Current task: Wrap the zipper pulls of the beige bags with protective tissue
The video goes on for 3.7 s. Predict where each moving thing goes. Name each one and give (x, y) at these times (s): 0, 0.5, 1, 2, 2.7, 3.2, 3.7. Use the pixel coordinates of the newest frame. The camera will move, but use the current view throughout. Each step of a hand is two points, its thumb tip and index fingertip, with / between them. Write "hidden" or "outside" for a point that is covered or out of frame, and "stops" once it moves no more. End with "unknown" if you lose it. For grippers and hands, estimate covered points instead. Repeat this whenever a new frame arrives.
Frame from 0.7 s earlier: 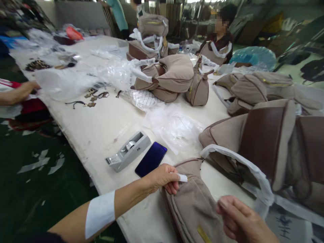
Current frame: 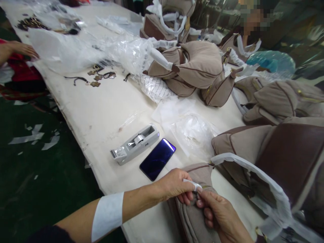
beige bag with brown trim: (195, 213) (195, 213) (195, 213) (192, 213) (188, 214) (189, 200) (187, 208)
small white tissue piece: (195, 186) (198, 189) (198, 192) (198, 198) (189, 193) (187, 190) (185, 191)
left hand: (199, 188)/(194, 189) (197, 188)/(195, 194) (207, 196)/(206, 202) (196, 207)/(197, 202) (191, 196)/(190, 200) (187, 189)/(183, 192) (189, 192)/(183, 194)
right hand: (199, 187)/(200, 203) (194, 194)/(194, 200) (197, 187)/(194, 199) (197, 194)/(190, 196) unknown

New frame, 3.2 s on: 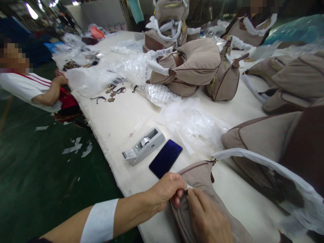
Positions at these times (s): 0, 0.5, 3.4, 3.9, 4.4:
beige bag with brown trim: (202, 202) (200, 210) hidden hidden (229, 195)
right hand: (197, 205)/(187, 196) (193, 192)/(188, 187) unknown

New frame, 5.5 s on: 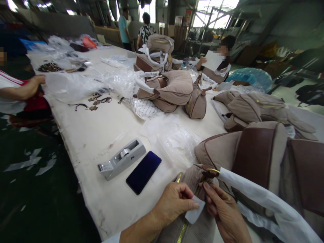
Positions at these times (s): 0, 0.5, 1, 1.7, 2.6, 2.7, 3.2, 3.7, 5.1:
beige bag with brown trim: (195, 216) (196, 217) (196, 215) (197, 215) (199, 209) (199, 211) (199, 209) (199, 206) (204, 207)
small white tissue piece: (195, 210) (195, 213) (194, 213) (193, 213) (200, 190) (201, 191) (201, 188) (195, 180) (197, 184)
left hand: (201, 207)/(193, 201) (202, 209)/(191, 202) (203, 210)/(191, 202) (202, 209)/(190, 202) (206, 183)/(200, 185) (208, 181)/(203, 185) (204, 179)/(201, 185) (202, 180)/(199, 181) (198, 185)/(199, 186)
right hand: (204, 184)/(201, 186) (204, 185)/(202, 187) (205, 185)/(202, 187) (205, 185)/(202, 188) (210, 189)/(208, 189) (206, 190)/(204, 190) (208, 186)/(208, 180) (207, 177)/(203, 175) (217, 187)/(204, 182)

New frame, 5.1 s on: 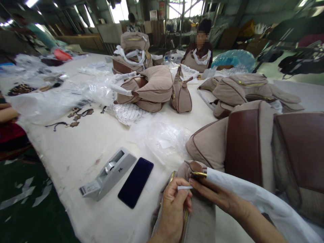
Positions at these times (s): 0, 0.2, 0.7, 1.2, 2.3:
beige bag with brown trim: (195, 213) (195, 213) (198, 226) (202, 236) (190, 222)
small white tissue piece: (185, 188) (182, 190) (190, 187) (195, 189) (191, 191)
left hand: (186, 188)/(187, 189) (180, 181)/(184, 184) (193, 188)/(186, 195) (198, 194)/(190, 197) (192, 192)/(189, 197)
right hand: (209, 184)/(193, 183) (203, 189)/(191, 185) (245, 227)/(236, 208) outside (238, 227)/(235, 232)

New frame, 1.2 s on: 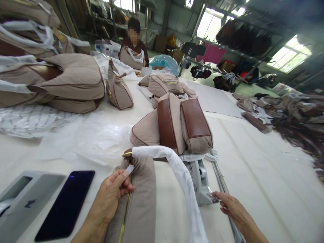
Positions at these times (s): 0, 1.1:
beige bag with brown trim: (136, 199) (126, 196)
right hand: (215, 192)/(213, 195) (158, 176)/(159, 181)

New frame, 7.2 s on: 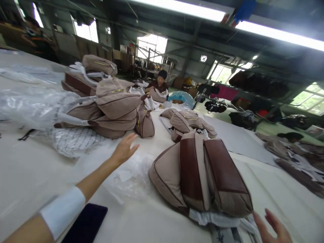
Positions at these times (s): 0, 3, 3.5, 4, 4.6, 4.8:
beige bag with brown trim: (227, 175) hidden outside outside outside outside
right hand: (255, 211)/(262, 205) (128, 174)/(128, 177) outside outside outside outside

